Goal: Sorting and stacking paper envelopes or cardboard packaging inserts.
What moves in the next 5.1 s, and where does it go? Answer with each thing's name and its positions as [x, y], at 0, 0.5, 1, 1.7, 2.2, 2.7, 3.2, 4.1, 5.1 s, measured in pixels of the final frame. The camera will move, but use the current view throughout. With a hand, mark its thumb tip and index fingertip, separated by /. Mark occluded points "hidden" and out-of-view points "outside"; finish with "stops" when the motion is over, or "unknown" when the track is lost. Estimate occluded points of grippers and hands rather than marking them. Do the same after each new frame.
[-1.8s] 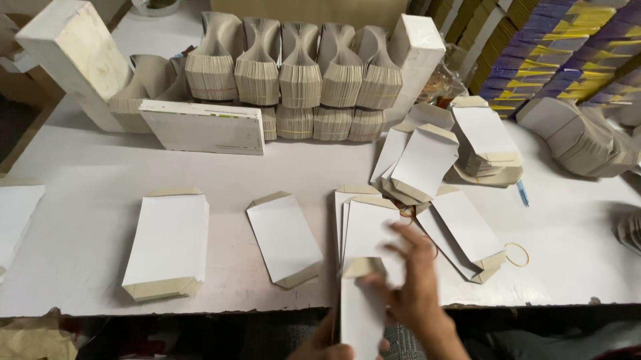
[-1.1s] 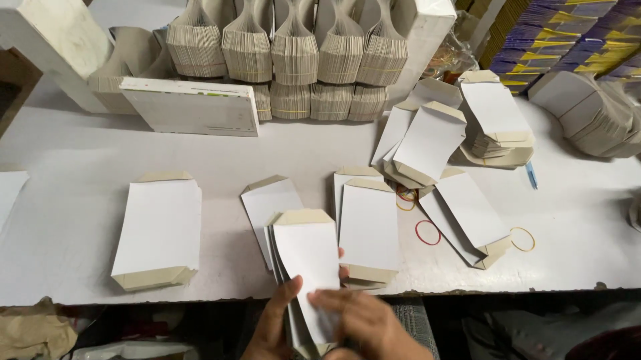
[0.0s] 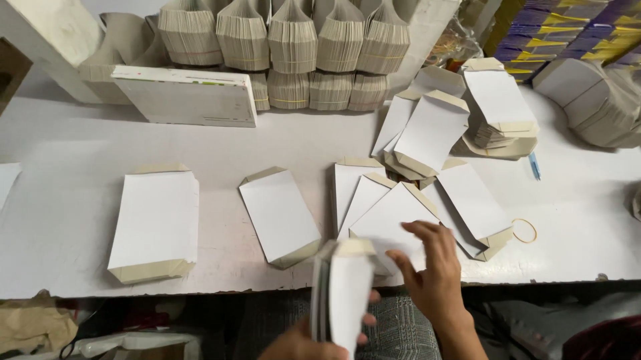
stack of white envelopes with tan flaps: [343, 298] [296, 276] [322, 288] [292, 279] [283, 277] [351, 300] [294, 271] [300, 272] [365, 297]
white envelope with tan flaps: hidden hidden hidden [361, 219] [364, 215] [363, 299] hidden hidden hidden
left hand: [340, 346]/[352, 274] [283, 287]/[310, 262] [309, 336]/[334, 283] [300, 322]/[309, 253] [272, 295]/[290, 250] [325, 336]/[338, 274] [281, 287]/[304, 275] [297, 292]/[322, 252] [305, 313]/[324, 264]
right hand: [389, 255]/[409, 228] [333, 333]/[347, 326] [354, 280]/[367, 235] [325, 313]/[337, 290] [355, 279]/[364, 268] [368, 253]/[390, 220] [343, 320]/[336, 302] [329, 326]/[332, 311] [384, 259]/[408, 235]

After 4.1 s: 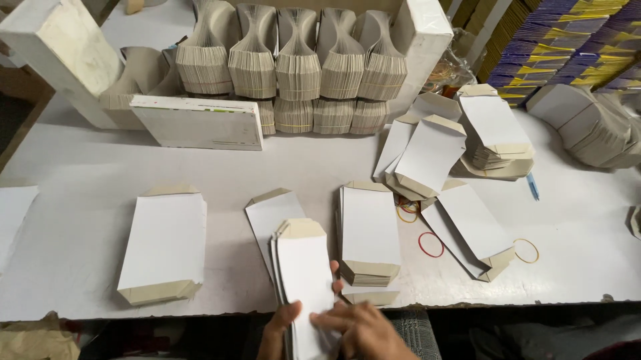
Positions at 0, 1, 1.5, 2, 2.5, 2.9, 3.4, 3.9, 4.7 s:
stack of white envelopes with tan flaps: [303, 288] [368, 312] [303, 289] [304, 300] [359, 319] [289, 286] [339, 313] [295, 296] [291, 291]
white envelope with tan flaps: hidden hidden hidden hidden [374, 227] [379, 226] [342, 319] hidden hidden
white envelope with tan flaps: hidden hidden hidden hidden hidden hidden [375, 223] [380, 236] hidden
left hand: [301, 308]/[325, 267] [309, 329]/[327, 280] [292, 301]/[312, 274] [306, 338]/[320, 274] outside/[359, 309] [273, 304]/[300, 255] [320, 335]/[356, 311] [281, 313]/[303, 264] [279, 304]/[302, 262]
right hand: [334, 342]/[336, 326] [386, 274]/[408, 249] [338, 336]/[345, 322] [374, 294]/[382, 271] [372, 283]/[397, 255] [373, 286]/[386, 278] [348, 303]/[371, 261] [365, 291]/[373, 282] [362, 296]/[374, 290]

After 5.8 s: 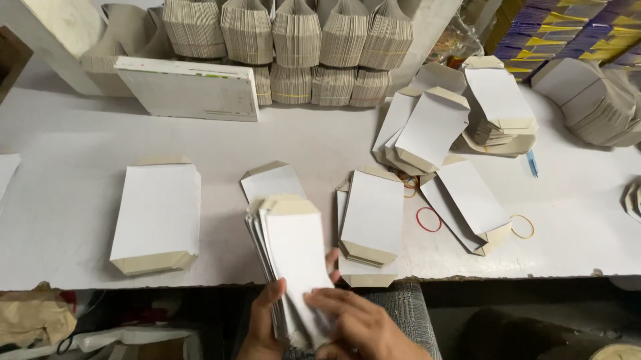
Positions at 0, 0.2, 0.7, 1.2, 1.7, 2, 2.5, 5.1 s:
stack of white envelopes with tan flaps: [293, 270] [344, 297] [282, 268] [324, 291] [294, 259] [293, 257] [287, 257] [242, 305]
white envelope with tan flaps: [373, 213] [373, 213] [348, 223] [328, 297] hidden hidden hidden hidden
left hand: [279, 281]/[311, 249] [329, 329]/[352, 284] [272, 279]/[300, 248] [321, 321]/[332, 274] [273, 279]/[312, 237] [260, 267]/[310, 218] [256, 271]/[301, 219] outside/[249, 290]
right hand: [324, 334]/[338, 322] [354, 270]/[378, 244] [342, 285]/[361, 279] [364, 263]/[378, 231] [312, 341]/[331, 309] [314, 338]/[319, 299] [311, 331]/[317, 303] [335, 300]/[336, 291]

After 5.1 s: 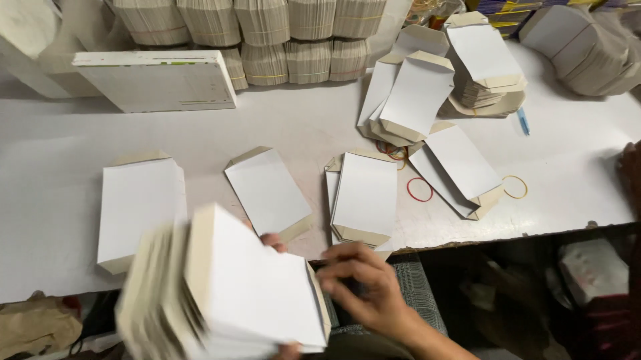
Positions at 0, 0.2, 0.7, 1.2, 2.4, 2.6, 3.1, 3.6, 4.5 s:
stack of white envelopes with tan flaps: [228, 295] [257, 259] [282, 263] [320, 281] [320, 273] [339, 277] [281, 260] [307, 274] [342, 282]
white envelope with tan flaps: [366, 196] [368, 195] [286, 267] hidden hidden hidden hidden hidden hidden
left hand: outside/[237, 279] [250, 284]/[250, 220] [267, 280]/[301, 230] [312, 318]/[330, 266] [314, 299]/[339, 257] [336, 315]/[349, 273] [267, 264]/[287, 228] [298, 300]/[320, 255] [338, 323]/[348, 274]
right hand: [327, 280]/[328, 271] [354, 250]/[361, 231] [320, 327]/[331, 302] [353, 259]/[361, 215] [337, 280]/[355, 237] [359, 236]/[374, 202] [318, 311]/[331, 308] [361, 266]/[367, 231] [361, 250]/[369, 218]

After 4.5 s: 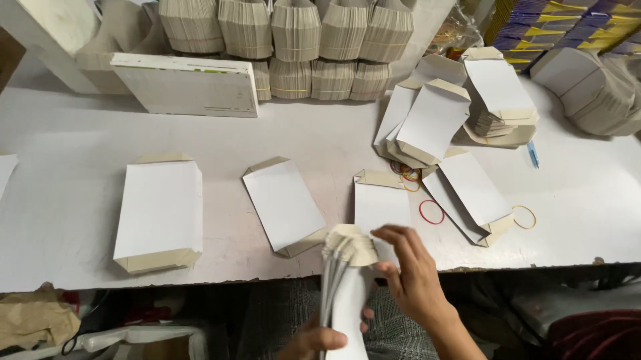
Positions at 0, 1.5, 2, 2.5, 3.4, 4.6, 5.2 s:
stack of white envelopes with tan flaps: [346, 295] [332, 288] [287, 263] [300, 257] [383, 272] [355, 239] [363, 240]
white envelope with tan flaps: hidden [373, 204] [364, 220] [308, 253] hidden hidden hidden
left hand: [341, 336]/[351, 288] [325, 328]/[348, 273] [275, 289]/[303, 218] [282, 281]/[316, 224] [349, 321]/[364, 269] [338, 274]/[279, 209] [344, 273]/[297, 216]
right hand: [368, 264]/[377, 232] [353, 289]/[371, 256] [363, 276]/[366, 254] [330, 320]/[341, 313] [408, 259]/[420, 240] [385, 260]/[406, 194] [399, 264]/[411, 196]

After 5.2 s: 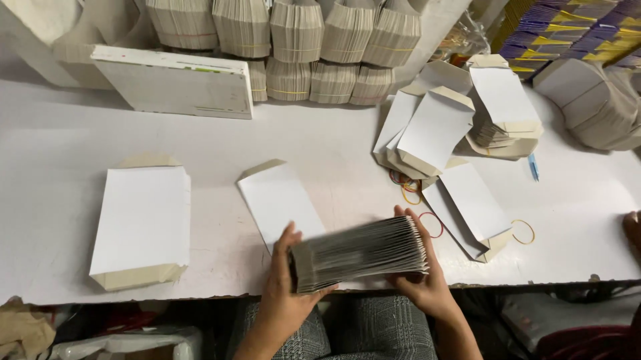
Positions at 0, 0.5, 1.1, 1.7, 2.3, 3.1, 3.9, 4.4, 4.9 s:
stack of white envelopes with tan flaps: [359, 255] [384, 298] [390, 311] [386, 311] [377, 287] [349, 259] [353, 259] [356, 261] [350, 255]
white envelope with tan flaps: [279, 203] [279, 203] [307, 221] [322, 233] [373, 263] hidden [341, 223] [341, 230] [344, 225]
left hand: [338, 289]/[290, 228] [352, 346]/[322, 271] [290, 261]/[248, 216] [277, 248]/[265, 227] [315, 272]/[329, 262] [322, 324]/[272, 224] [288, 204]/[294, 199] [288, 219]/[294, 212] [286, 216]/[296, 212]
right hand: [395, 282]/[411, 211] [416, 288]/[428, 268] [427, 288]/[437, 271] [427, 267]/[426, 269] [403, 276]/[420, 254] [390, 261]/[401, 223] [385, 266]/[389, 224] [389, 269]/[396, 203] [383, 266]/[392, 205]

